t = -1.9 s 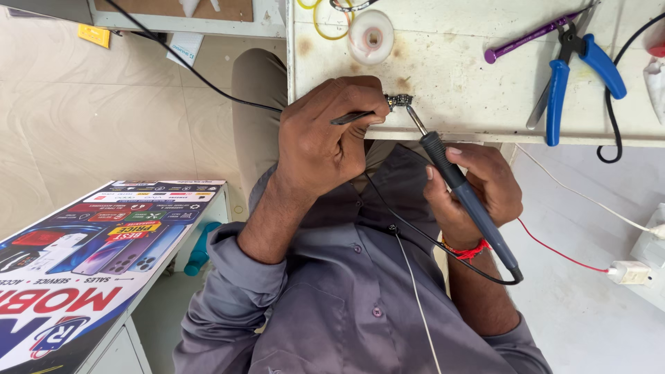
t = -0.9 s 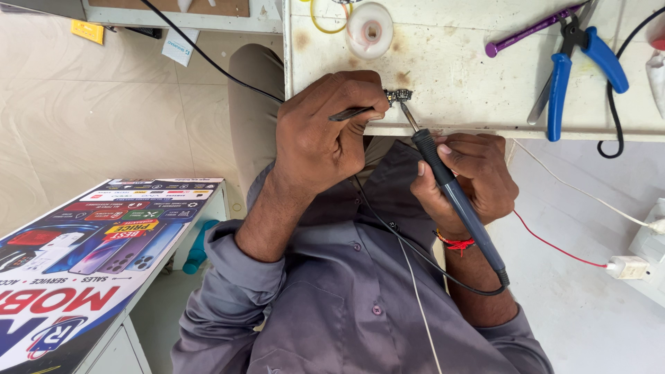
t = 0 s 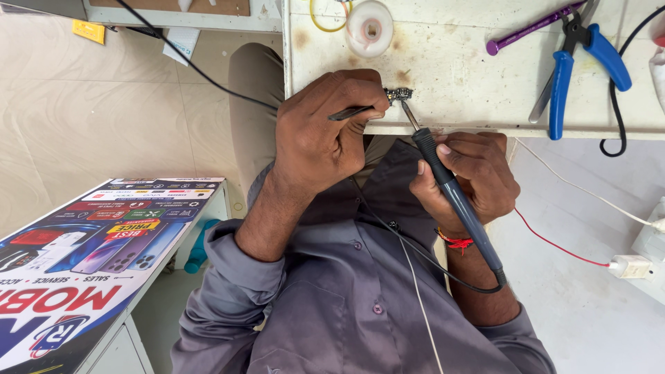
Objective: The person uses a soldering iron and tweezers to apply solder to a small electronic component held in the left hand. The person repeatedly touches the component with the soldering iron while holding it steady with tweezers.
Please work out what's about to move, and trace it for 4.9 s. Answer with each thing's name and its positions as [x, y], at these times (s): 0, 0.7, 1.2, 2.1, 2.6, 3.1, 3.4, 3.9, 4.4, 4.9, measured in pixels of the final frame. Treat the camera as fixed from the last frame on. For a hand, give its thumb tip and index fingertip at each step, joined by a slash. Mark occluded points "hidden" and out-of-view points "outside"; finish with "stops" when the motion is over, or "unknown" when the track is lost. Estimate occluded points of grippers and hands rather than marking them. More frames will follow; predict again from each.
blue and black soldering iron: [453, 192] [454, 193] [452, 192] [464, 199] [469, 196] [445, 197] [442, 195] [451, 198] [519, 200] [565, 133]
right hand: [422, 157]/[444, 153] [421, 157]/[445, 154] [421, 156]/[444, 155] [441, 163]/[464, 168] [445, 159]/[467, 163] [416, 159]/[439, 160] [413, 159]/[437, 159] [420, 161]/[443, 160] [482, 152]/[510, 144] [484, 114]/[498, 110]

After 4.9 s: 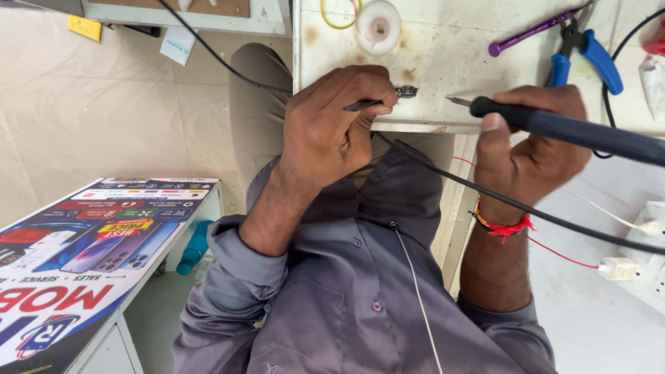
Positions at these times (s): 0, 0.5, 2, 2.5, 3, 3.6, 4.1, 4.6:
blue and black soldering iron: [566, 129] [578, 132] [538, 175] [540, 175] [515, 172] [513, 169] [520, 168] [521, 169]
right hand: [488, 110]/[500, 107] [562, 132]/[533, 129] [477, 137]/[495, 127] [480, 137]/[497, 127] [448, 138]/[469, 124] [447, 134]/[468, 120] [452, 133]/[472, 120] [454, 134]/[474, 120]

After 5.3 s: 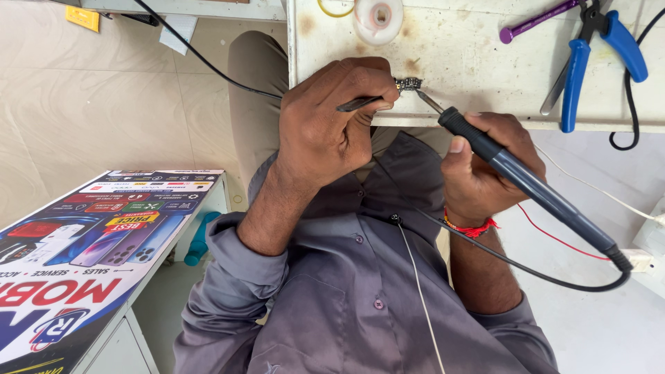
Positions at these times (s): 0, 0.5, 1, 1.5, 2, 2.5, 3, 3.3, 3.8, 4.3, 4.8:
blue and black soldering iron: [515, 172] [511, 174] [514, 174] [510, 174] [477, 191] [571, 171] [558, 171] [559, 171] [550, 180] [521, 177] [518, 179]
right hand: [453, 134]/[474, 118] [450, 133]/[472, 119] [453, 135]/[474, 119] [452, 136]/[472, 122] [458, 158]/[478, 146] [513, 126]/[530, 112] [497, 120]/[513, 111] [500, 121]/[510, 112] [490, 139]/[501, 123] [456, 134]/[476, 123] [456, 135]/[475, 123]

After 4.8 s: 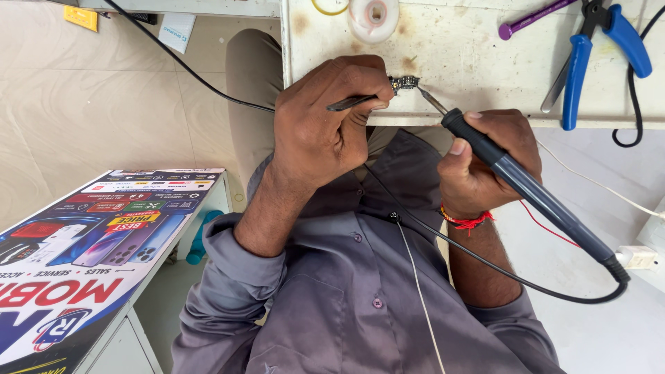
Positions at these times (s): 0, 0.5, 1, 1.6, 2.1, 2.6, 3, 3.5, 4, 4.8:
blue and black soldering iron: [516, 177] [517, 175] [510, 177] [509, 178] [510, 177] [510, 177] [513, 177] [519, 171] [538, 167] [544, 135]
right hand: [453, 132]/[473, 120] [453, 131]/[472, 118] [447, 132]/[467, 117] [447, 131]/[467, 119] [451, 132]/[470, 119] [449, 131]/[468, 118] [451, 132]/[470, 119] [454, 130]/[473, 113] [465, 124]/[480, 111] [481, 106]/[484, 106]

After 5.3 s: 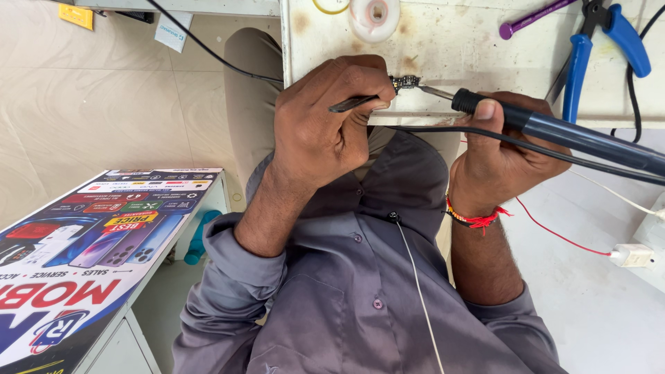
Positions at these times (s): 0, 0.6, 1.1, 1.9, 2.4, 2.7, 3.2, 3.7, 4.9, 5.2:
blue and black soldering iron: [545, 128] [545, 129] [546, 130] [543, 132] [543, 132] [543, 133] [541, 137] [545, 165] [531, 167] [530, 167]
right hand: [486, 96]/[482, 111] [486, 98]/[483, 111] [489, 101]/[485, 110] [487, 100]/[486, 108] [486, 99]/[487, 103] [487, 102]/[486, 105] [482, 101]/[486, 103] [523, 132]/[547, 104] [487, 117]/[508, 109] [486, 118]/[504, 109]

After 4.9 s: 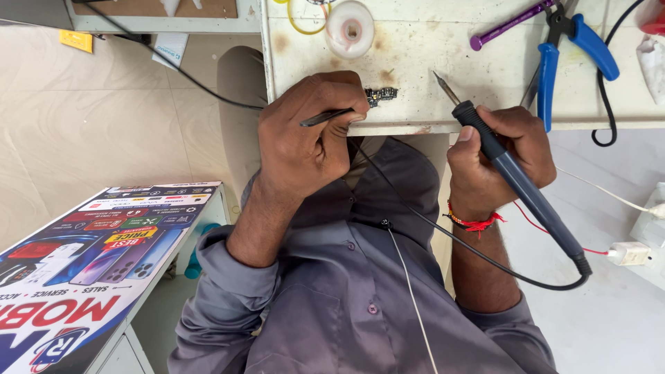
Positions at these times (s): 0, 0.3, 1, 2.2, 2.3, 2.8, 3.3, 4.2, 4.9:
blue and black soldering iron: [511, 171] [511, 171] [489, 184] [520, 153] [526, 126] [518, 89] [524, 87] [536, 84] [500, 171]
left hand: [346, 101]/[357, 107] [341, 102]/[355, 106] [348, 102]/[356, 106] [344, 104]/[358, 108] [339, 107]/[356, 108] [335, 109]/[357, 107] [336, 107]/[355, 106] [335, 108]/[354, 104] [343, 105]/[356, 106]
right hand: [467, 125]/[486, 117] [466, 126]/[483, 117] [433, 138]/[453, 130] [483, 95]/[505, 89] [496, 74]/[521, 61] [490, 40]/[515, 5] [489, 39]/[512, 4] [499, 31]/[520, 4] [473, 150]/[481, 126]

